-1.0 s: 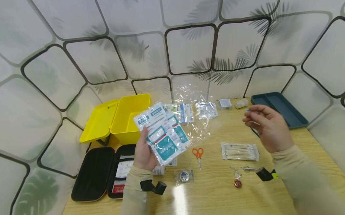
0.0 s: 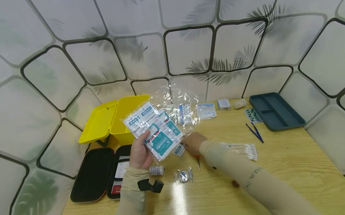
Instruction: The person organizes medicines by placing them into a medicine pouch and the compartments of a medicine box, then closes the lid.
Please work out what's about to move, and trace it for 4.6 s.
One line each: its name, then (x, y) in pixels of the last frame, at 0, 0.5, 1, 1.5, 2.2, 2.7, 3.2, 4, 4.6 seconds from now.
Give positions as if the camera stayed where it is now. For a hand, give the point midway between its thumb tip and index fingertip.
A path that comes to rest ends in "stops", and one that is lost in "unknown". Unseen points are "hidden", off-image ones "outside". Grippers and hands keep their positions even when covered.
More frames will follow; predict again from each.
clear plastic bag of medical packets: (161, 125) (162, 125) (169, 127) (172, 129) (181, 134) (186, 138) (187, 139) (192, 143) (197, 145)
white and blue alcohol pad strip: (181, 149) (209, 135) (211, 134) (254, 97) (225, 120) (213, 143) (202, 147) (194, 146) hidden
left hand: (147, 124) (149, 124) (157, 126) (161, 129) (167, 132) (172, 134) (173, 135) (182, 137) (184, 139)
right hand: (182, 145) (209, 133) (214, 132) (259, 96) (232, 113) (219, 133) (214, 143) (200, 147) (209, 147)

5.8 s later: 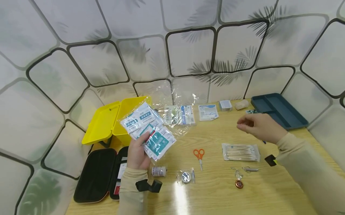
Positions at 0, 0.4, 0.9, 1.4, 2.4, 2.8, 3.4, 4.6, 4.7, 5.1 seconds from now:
clear plastic bag of medical packets: (154, 124) (160, 124) (170, 129) (177, 133) (194, 148) (195, 149) (201, 152) (203, 155) stops
pack of cotton swabs: (240, 152) (240, 152) (242, 144) (252, 118) (219, 141) (211, 143) (204, 145) (189, 147) (189, 147) (189, 162)
left hand: (147, 125) (149, 125) (159, 127) (165, 130) (182, 139) (185, 141) (191, 144) (196, 148) (196, 148) (192, 145)
right hand: (237, 126) (243, 151) (247, 143) (258, 117) (229, 134) (222, 140) (215, 151) (201, 160) (201, 160) (205, 170)

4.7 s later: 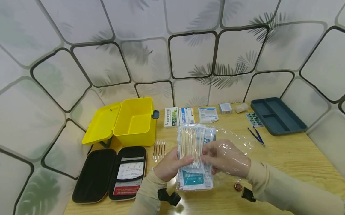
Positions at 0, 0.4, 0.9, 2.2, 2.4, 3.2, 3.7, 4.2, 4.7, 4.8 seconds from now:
clear plastic bag of medical packets: (204, 156) (203, 155) (200, 153) (142, 123) (143, 123) (157, 126) (175, 130) (178, 131) (187, 136) (189, 138)
pack of cotton swabs: (191, 147) (190, 160) (187, 159) (146, 137) (146, 137) (152, 139) (167, 142) (170, 143) (177, 148) (179, 150)
bunch of brown iodine swabs: (160, 150) (160, 150) (160, 150) (160, 150) (160, 150) (202, 141) (225, 139) (249, 122) (257, 128) (251, 127)
left hand: (196, 149) (192, 146) (193, 146) (134, 123) (135, 123) (148, 125) (165, 129) (169, 130) (175, 134) (178, 135)
right hand: (201, 161) (206, 170) (203, 153) (188, 149) (171, 152) (207, 145) (224, 136) (242, 116) (252, 118) (248, 119)

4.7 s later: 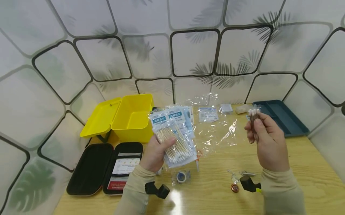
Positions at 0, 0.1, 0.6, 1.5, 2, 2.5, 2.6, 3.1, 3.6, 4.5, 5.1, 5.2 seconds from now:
clear plastic bag of medical packets: (184, 133) (187, 135) (199, 149) (204, 150) (204, 149) (205, 151) (205, 151) (199, 144) (147, 115) (168, 122) (186, 133) (188, 134)
pack of cotton swabs: (174, 145) (176, 147) (185, 157) (191, 157) (192, 157) (193, 159) (193, 159) (186, 155) (145, 131) (162, 137) (176, 144) (177, 146)
bunch of brown iodine swabs: (254, 121) (248, 121) (234, 135) (212, 150) (208, 153) (208, 159) (208, 160) (204, 155) (155, 121) (175, 131) (190, 142) (192, 145)
small white medicine bottle: (159, 171) (159, 171) (159, 171) (159, 171) (159, 171) (159, 171) (159, 171) (159, 171) (159, 171) (207, 138) (246, 112) (238, 117)
left hand: (173, 130) (176, 132) (190, 142) (195, 142) (194, 141) (198, 144) (197, 144) (189, 138) (140, 118) (153, 118) (172, 126) (173, 127)
right hand: (252, 116) (248, 117) (230, 132) (214, 151) (210, 157) (209, 163) (210, 164) (223, 148) (196, 148) unknown

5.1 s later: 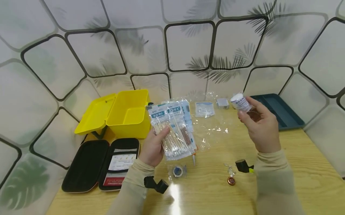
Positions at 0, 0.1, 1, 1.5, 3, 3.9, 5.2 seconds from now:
clear plastic bag of medical packets: (182, 127) (184, 129) (191, 139) (196, 149) (195, 151) (198, 148) (154, 120)
pack of cotton swabs: (172, 139) (173, 140) (179, 146) (183, 156) (184, 160) (187, 158) (147, 133)
bunch of brown iodine swabs: (185, 136) (187, 138) (193, 146) (198, 155) (198, 155) (197, 154) (157, 126)
small white medicine bottle: (241, 103) (233, 109) (212, 126) (203, 132) (175, 130) (179, 127) (130, 114)
left hand: (168, 121) (169, 121) (179, 129) (185, 137) (182, 140) (185, 139) (140, 118)
right hand: (242, 104) (236, 109) (216, 128) (209, 132) (208, 152) (201, 159) (198, 150)

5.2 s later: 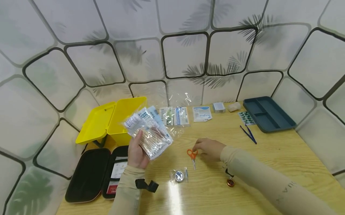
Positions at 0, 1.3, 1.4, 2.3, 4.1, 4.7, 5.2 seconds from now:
clear plastic bag of medical packets: (154, 127) (171, 133) (171, 133) (187, 146) (175, 137) (164, 130) (167, 131)
pack of cotton swabs: (149, 140) (164, 146) (164, 147) (176, 155) (169, 150) (159, 145) (162, 146)
bunch of brown iodine swabs: (158, 133) (173, 140) (174, 141) (185, 151) (178, 143) (168, 136) (171, 139)
small white medicine bottle: (132, 122) (150, 123) (151, 124) (167, 128) (155, 125) (142, 123) (146, 122)
small orange-handled scissors: (193, 156) (227, 129) (238, 116) (208, 131) (168, 130) (155, 125) (159, 127)
tape roll in clear wrapper: (180, 176) (180, 176) (180, 176) (180, 176) (180, 176) (178, 176) (189, 164)
left hand: (141, 125) (156, 129) (157, 129) (172, 136) (163, 132) (150, 127) (153, 128)
right hand: (197, 153) (230, 127) (239, 118) (211, 127) (209, 121) (180, 172) (189, 166)

